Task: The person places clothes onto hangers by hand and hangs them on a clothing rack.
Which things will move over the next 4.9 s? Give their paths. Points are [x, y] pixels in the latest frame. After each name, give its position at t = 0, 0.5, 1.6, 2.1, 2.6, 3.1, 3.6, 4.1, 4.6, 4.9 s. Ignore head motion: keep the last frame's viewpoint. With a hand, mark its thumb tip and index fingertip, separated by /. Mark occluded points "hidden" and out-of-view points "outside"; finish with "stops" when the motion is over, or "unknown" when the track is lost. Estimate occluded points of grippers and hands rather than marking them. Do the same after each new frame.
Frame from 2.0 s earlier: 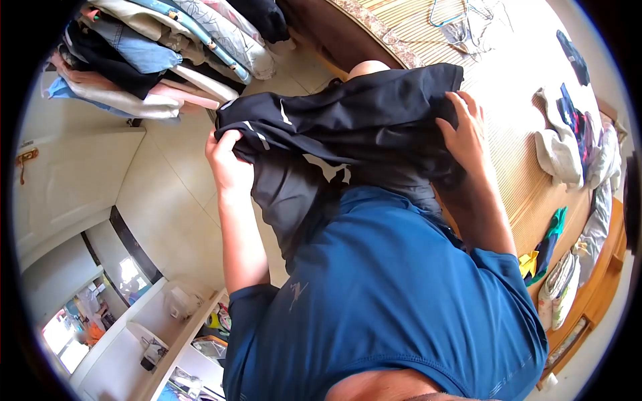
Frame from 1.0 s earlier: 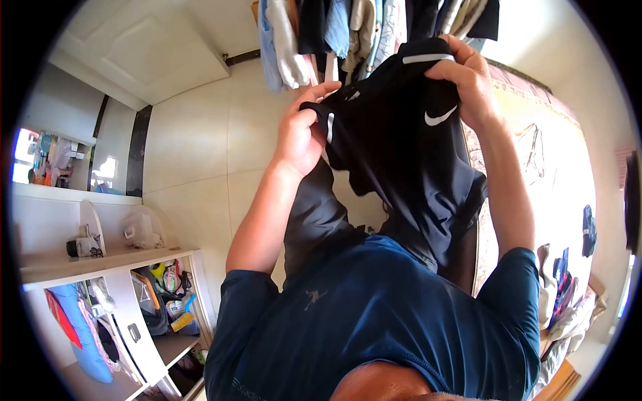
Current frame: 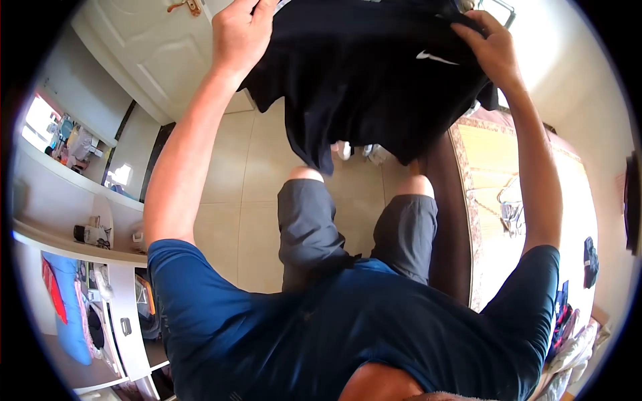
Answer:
black T-shirt with white logo: [366, 75] [382, 175] [393, 193] [386, 195] [384, 193] [376, 191] [375, 190] [352, 193] [326, 193] [325, 186]
gray metal wire hanger: [492, 208] [492, 208] [492, 208] [492, 208] [496, 219] [487, 224] [534, 179] [378, 158] [362, 159] [364, 168]
left hand: outside [323, 155]/[323, 157] [350, 196]/[338, 202] [346, 206]/[341, 208] [342, 219]/[343, 215] [343, 207]/[337, 208] [347, 204]/[341, 205] [347, 214]/[345, 213] [342, 211]/[341, 210] [336, 201]/[336, 199]
right hand: [458, 28]/[463, 21] [451, 178]/[448, 175] [434, 217]/[439, 208] [491, 213]/[497, 207] [486, 220]/[489, 215] [499, 251]/[503, 245] [544, 225]/[542, 223] [444, 163]/[435, 161] [429, 159]/[419, 160] [425, 174]/[416, 175]

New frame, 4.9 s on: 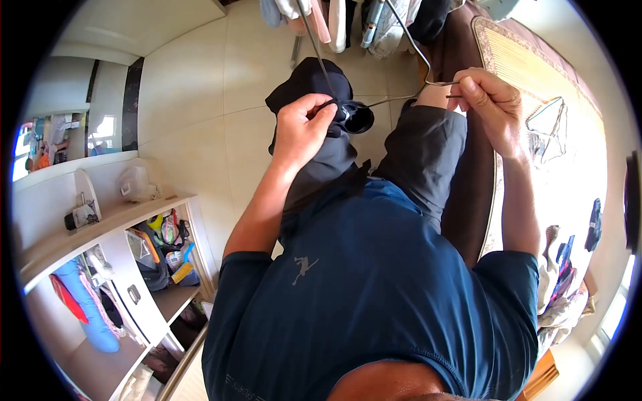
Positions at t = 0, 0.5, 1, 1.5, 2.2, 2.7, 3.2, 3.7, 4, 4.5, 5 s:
black T-shirt with white logo: [316, 88] [325, 92] [316, 89] [312, 85] [330, 56] outside outside outside outside outside [343, 24]
gray metal wire hanger: [373, 62] [364, 84] [347, 105] [331, 101] outside hidden hidden hidden hidden hidden hidden
left hand: [333, 107]/[332, 104] [315, 91]/[315, 87] [295, 94]/[297, 86] [276, 91]/[274, 84] outside unknown
right hand: [467, 82]/[451, 80] [437, 107]/[431, 109] [404, 122]/[402, 118] [403, 113]/[406, 111] outside unknown

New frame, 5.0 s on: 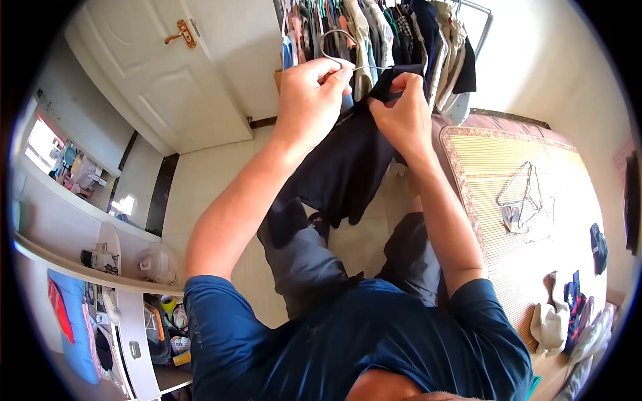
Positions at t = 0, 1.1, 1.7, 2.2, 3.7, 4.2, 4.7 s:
black T-shirt with white logo: [341, 165] [351, 180] [346, 189] [342, 168] [363, 158] [364, 162] [358, 163]
gray metal wire hanger: [353, 70] [355, 110] [355, 116] [364, 101] [363, 81] [368, 79] [369, 74]
left hand: [348, 69]/[352, 69] [357, 113]/[363, 115] [354, 119]/[360, 118] [361, 94]/[366, 93] [299, 100]/[299, 99] [309, 105]/[309, 103] [307, 90]/[309, 85]
right hand: [373, 101]/[400, 83] [397, 92]/[393, 83] [389, 108]/[391, 104] [398, 108]/[393, 86] [403, 80]/[396, 80] [406, 80]/[399, 79] [410, 80]/[402, 78]

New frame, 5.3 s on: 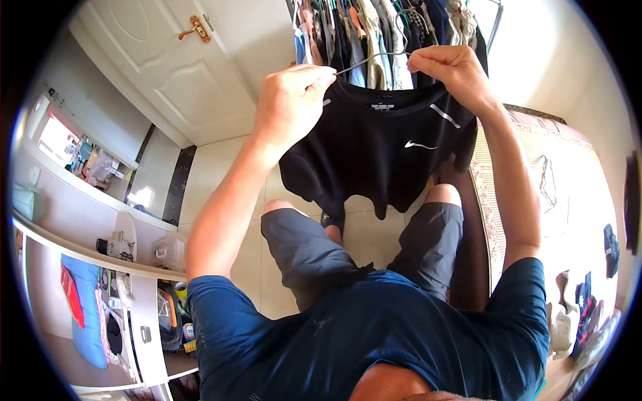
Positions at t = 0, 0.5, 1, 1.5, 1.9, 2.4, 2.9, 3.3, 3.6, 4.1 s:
black T-shirt with white logo: [373, 145] [373, 144] [376, 156] [361, 172] [441, 182] [537, 169] [565, 151] [542, 108] [516, 88] [494, 66]
gray metal wire hanger: [383, 58] [379, 57] [378, 67] [410, 89] [471, 90] [570, 73] hidden [549, 22] [515, 13] [486, 1]
left hand: [332, 77]/[331, 69] [326, 80]/[327, 73] [359, 89]/[358, 95] [399, 91]/[405, 103] [477, 92]/[480, 95] [585, 74]/[578, 78] [482, 54]/[482, 58] [331, 133]/[331, 132] [301, 177]/[301, 181] [293, 181]/[295, 185]
right hand: [418, 60]/[410, 58] [407, 59]/[402, 57] [396, 62]/[394, 58] [415, 138]/[422, 140] [454, 197]/[479, 200] [600, 154]/[603, 177] unknown

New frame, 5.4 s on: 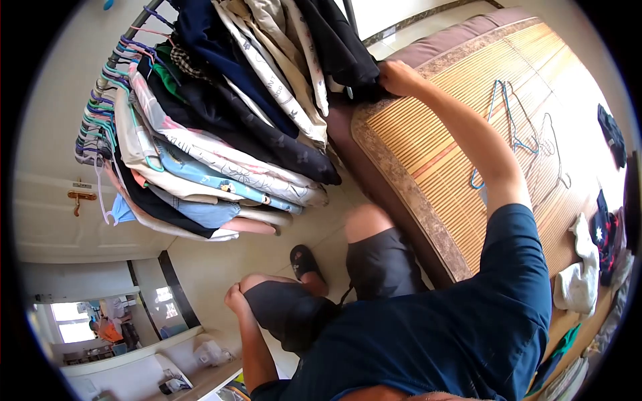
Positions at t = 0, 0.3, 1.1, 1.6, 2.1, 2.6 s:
black T-shirt with white logo: [346, 50] [340, 46] [339, 52] [346, 35] [334, 29] [318, 28]
left hand: [234, 284]/[239, 283] [235, 286]/[240, 286] [235, 287]/[239, 290] [237, 278]/[242, 280] [232, 276]/[234, 274] [76, 189]/[82, 185]
right hand: [378, 82]/[377, 72] [345, 71]/[347, 59] [336, 67]/[335, 60] [374, 46]/[374, 44] outside outside

